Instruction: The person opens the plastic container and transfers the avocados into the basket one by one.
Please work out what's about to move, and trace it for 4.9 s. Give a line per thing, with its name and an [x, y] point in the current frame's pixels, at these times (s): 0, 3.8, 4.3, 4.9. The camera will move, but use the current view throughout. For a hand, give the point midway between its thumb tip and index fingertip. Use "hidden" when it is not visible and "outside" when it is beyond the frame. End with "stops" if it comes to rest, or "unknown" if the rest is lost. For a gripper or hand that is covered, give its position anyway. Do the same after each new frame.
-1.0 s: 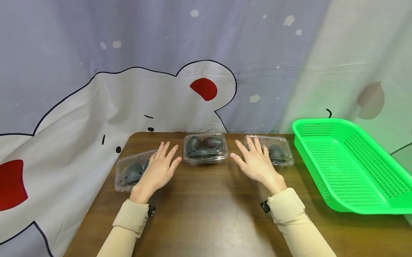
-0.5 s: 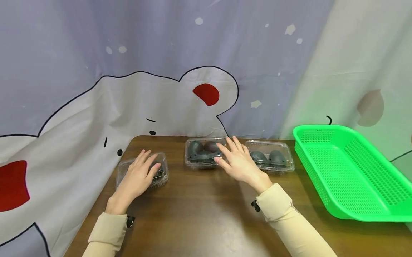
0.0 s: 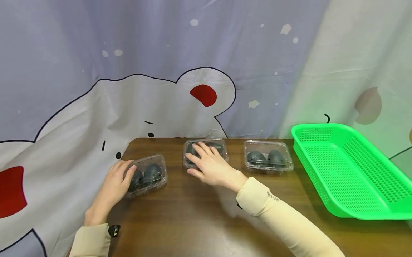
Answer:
right hand: [187, 162] [124, 186] [152, 181] [152, 175]

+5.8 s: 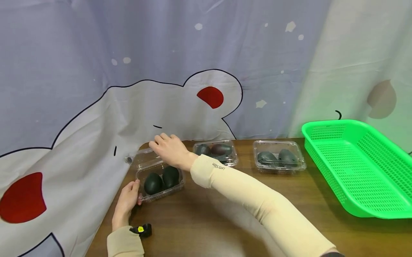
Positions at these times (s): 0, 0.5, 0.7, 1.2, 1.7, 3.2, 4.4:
right hand: [156, 147] [155, 135] [157, 134] [156, 139] [151, 146] [143, 185] [143, 185]

